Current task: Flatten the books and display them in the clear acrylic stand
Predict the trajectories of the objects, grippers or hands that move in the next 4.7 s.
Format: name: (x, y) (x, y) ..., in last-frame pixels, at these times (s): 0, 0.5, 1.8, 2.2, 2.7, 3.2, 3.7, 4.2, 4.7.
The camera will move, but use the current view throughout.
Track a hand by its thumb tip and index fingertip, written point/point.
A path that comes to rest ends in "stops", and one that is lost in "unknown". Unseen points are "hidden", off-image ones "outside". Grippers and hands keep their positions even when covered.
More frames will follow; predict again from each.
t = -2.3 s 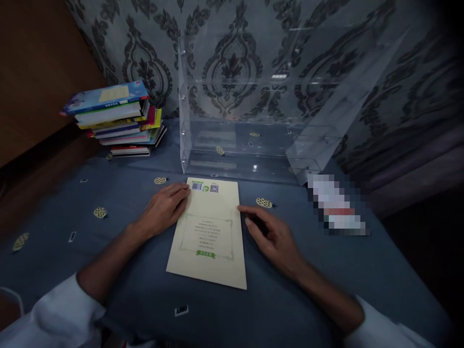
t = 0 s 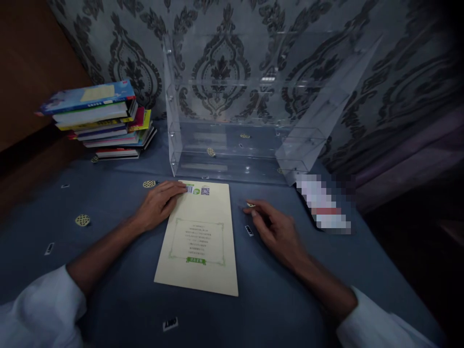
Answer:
left hand: (177, 196)/(188, 192) (176, 195)/(187, 191) (124, 171)/(130, 179) (112, 168)/(121, 172) (174, 196)/(184, 192) stops

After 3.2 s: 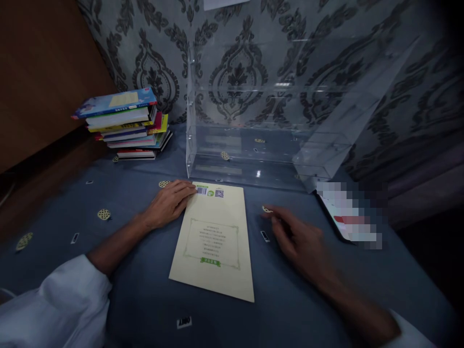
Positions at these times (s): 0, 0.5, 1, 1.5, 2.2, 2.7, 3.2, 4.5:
left hand: (191, 197)/(200, 194) (190, 197)/(200, 194) (190, 197)/(199, 194) (191, 197)/(199, 193) (190, 197)/(199, 194) (190, 197)/(200, 193) (191, 198)/(199, 194) (236, 209)/(247, 201)
right hand: (273, 219)/(262, 207) (274, 219)/(265, 208) (269, 222)/(258, 210) (273, 223)/(261, 214) (291, 218)/(279, 210) unknown

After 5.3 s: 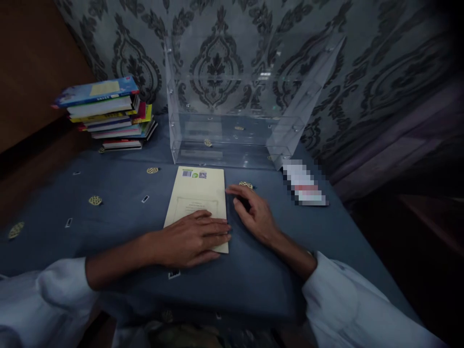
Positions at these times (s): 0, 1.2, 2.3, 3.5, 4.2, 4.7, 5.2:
cream and green paperback book: (197, 207) (197, 207) (197, 207) (197, 207) (199, 207) (199, 209) (195, 236)
left hand: (220, 258)/(232, 242) (184, 181)/(197, 177) (188, 184)/(197, 176) (189, 184)/(199, 178) (207, 236)/(223, 224) (204, 258)/(215, 227) (195, 303)/(212, 257)
right hand: (235, 199)/(226, 187) (185, 245)/(168, 237) (229, 249)/(217, 244) (221, 202)/(211, 200) (222, 183)/(215, 177) (220, 191)/(210, 186) (222, 221)/(210, 209)

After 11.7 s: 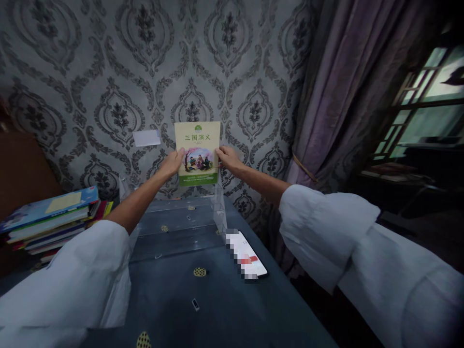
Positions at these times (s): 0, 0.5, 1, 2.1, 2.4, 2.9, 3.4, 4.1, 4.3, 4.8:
blue book with yellow text panel: (52, 207) (52, 207) (52, 207) (46, 209) (48, 209) (37, 219) (42, 303) (113, 327) (135, 316) (141, 317)
left hand: (185, 147)/(185, 157) (185, 149)/(185, 150) (183, 150)/(181, 153) (92, 205)/(78, 199) (94, 202)/(82, 202) (71, 213)/(68, 212) outside/(70, 312) outside/(167, 337) outside/(191, 331) (138, 291)/(146, 276)
right hand: (214, 150)/(213, 155) (216, 149)/(213, 156) (217, 150)/(216, 158) (172, 276)/(165, 276) (167, 288)/(160, 291) (166, 287)/(161, 292) (166, 288)/(161, 293) (166, 293)/(156, 296) (174, 290)/(165, 292) (173, 296)/(166, 292)

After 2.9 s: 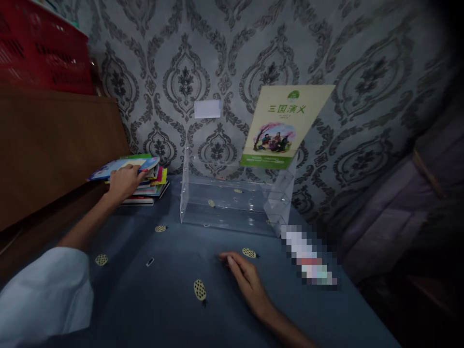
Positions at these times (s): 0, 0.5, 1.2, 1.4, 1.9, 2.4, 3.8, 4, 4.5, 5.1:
blue book with yellow text panel: (126, 170) (137, 233) (182, 269) (200, 270) (203, 272) (200, 267) (204, 271) stops
left hand: (145, 171)/(141, 170) (139, 269)/(153, 247) (219, 319)/(222, 296) (242, 326)/(244, 301) (194, 249)/(198, 240) (183, 238)/(184, 234) (231, 252)/(240, 247) stops
right hand: (227, 256)/(216, 258) (226, 257)/(216, 258) (226, 261)/(214, 260) (232, 261)/(221, 260) (228, 266)/(219, 259) (225, 264)/(218, 248) (244, 254)/(236, 241) stops

